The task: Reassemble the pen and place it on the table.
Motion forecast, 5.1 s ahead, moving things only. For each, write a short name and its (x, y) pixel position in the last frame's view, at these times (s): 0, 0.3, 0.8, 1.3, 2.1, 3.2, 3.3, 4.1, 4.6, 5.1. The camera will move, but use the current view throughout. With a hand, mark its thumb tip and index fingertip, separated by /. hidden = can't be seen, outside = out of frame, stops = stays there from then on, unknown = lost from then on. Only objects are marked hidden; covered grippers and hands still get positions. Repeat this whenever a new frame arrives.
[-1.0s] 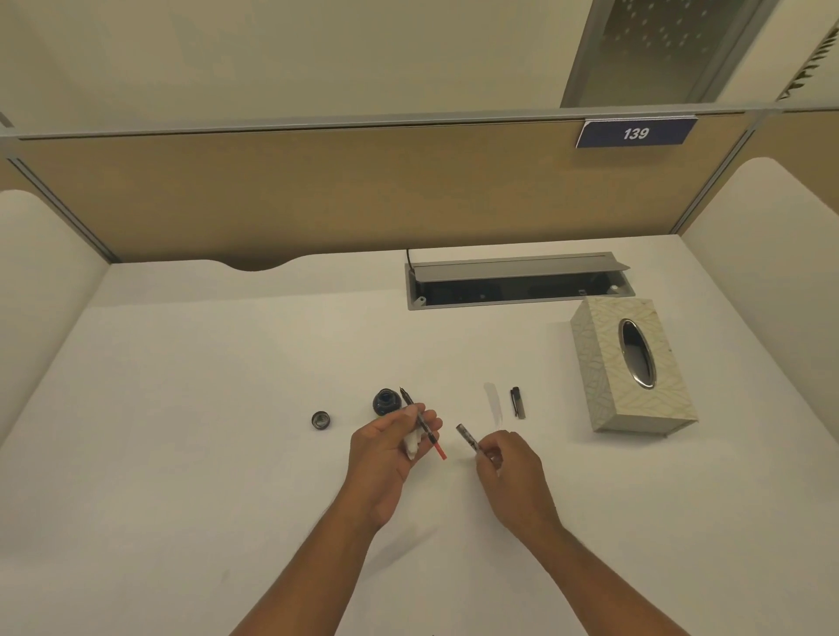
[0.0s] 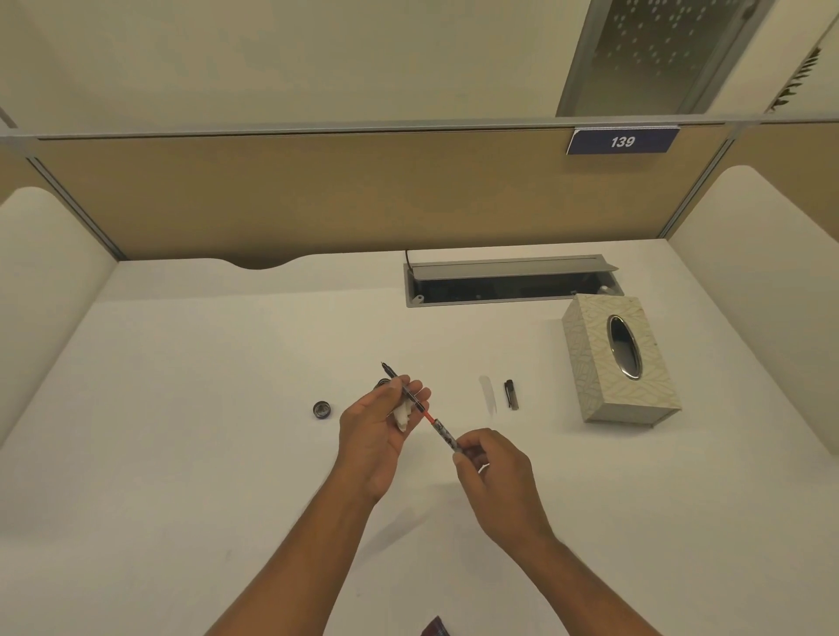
black pen nib section with red converter: (405, 388) (414, 391) (421, 392) (423, 391) (426, 392) (428, 391) (428, 392) (430, 393) stops
patterned silver pen barrel: (448, 438) (446, 433) (449, 429) (444, 420) (443, 421) (445, 419) (444, 418) (445, 419) (447, 423) (444, 426)
crumpled white tissue: (402, 414) (412, 420) (418, 425) (422, 427) (425, 428) (426, 429) (426, 429) stops
left hand: (398, 388)/(413, 385) (410, 392)/(421, 390) (418, 397)/(430, 395) (422, 399)/(435, 398) (425, 400)/(440, 400) (430, 400)/(443, 400) (429, 401)/(443, 402) (429, 404)/(443, 405) stops
right hand: (460, 453)/(457, 449) (459, 447)/(455, 442) (454, 446)/(458, 436) (455, 437)/(456, 429) (457, 429)/(447, 438) (449, 431)/(450, 438) (453, 428)/(446, 442) (451, 429)/(447, 440) (445, 432)/(450, 442) (459, 436)/(439, 455)

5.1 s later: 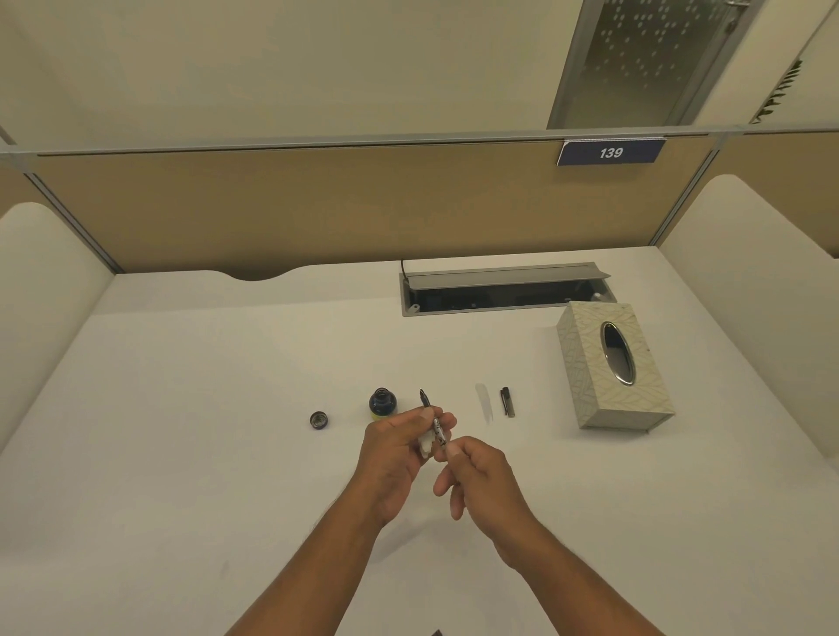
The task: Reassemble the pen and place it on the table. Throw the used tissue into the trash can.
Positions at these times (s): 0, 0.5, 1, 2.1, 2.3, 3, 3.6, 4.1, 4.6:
black pen nib section with red converter: (429, 405) (434, 412) (487, 391) stops
patterned silver pen barrel: (440, 434) (445, 443) (490, 415) (489, 419) stops
crumpled white tissue: (426, 443) (427, 449) (426, 451) (424, 451) (426, 447) (458, 476) (470, 550) outside outside
left hand: (427, 415)/(442, 418) (437, 423)/(447, 422) (428, 450)/(434, 416) (427, 456)/(434, 421) (435, 455)/(427, 406) (459, 482)/(455, 489) (455, 538)/(478, 531) outside/(605, 629) outside
right hand: (455, 444)/(435, 463) (445, 451)/(447, 462) (486, 424)/(491, 426) (485, 423)/(495, 426) (483, 426)/(498, 425) (462, 465)/(458, 451) (473, 572)/(464, 535) outside/(597, 620) outside

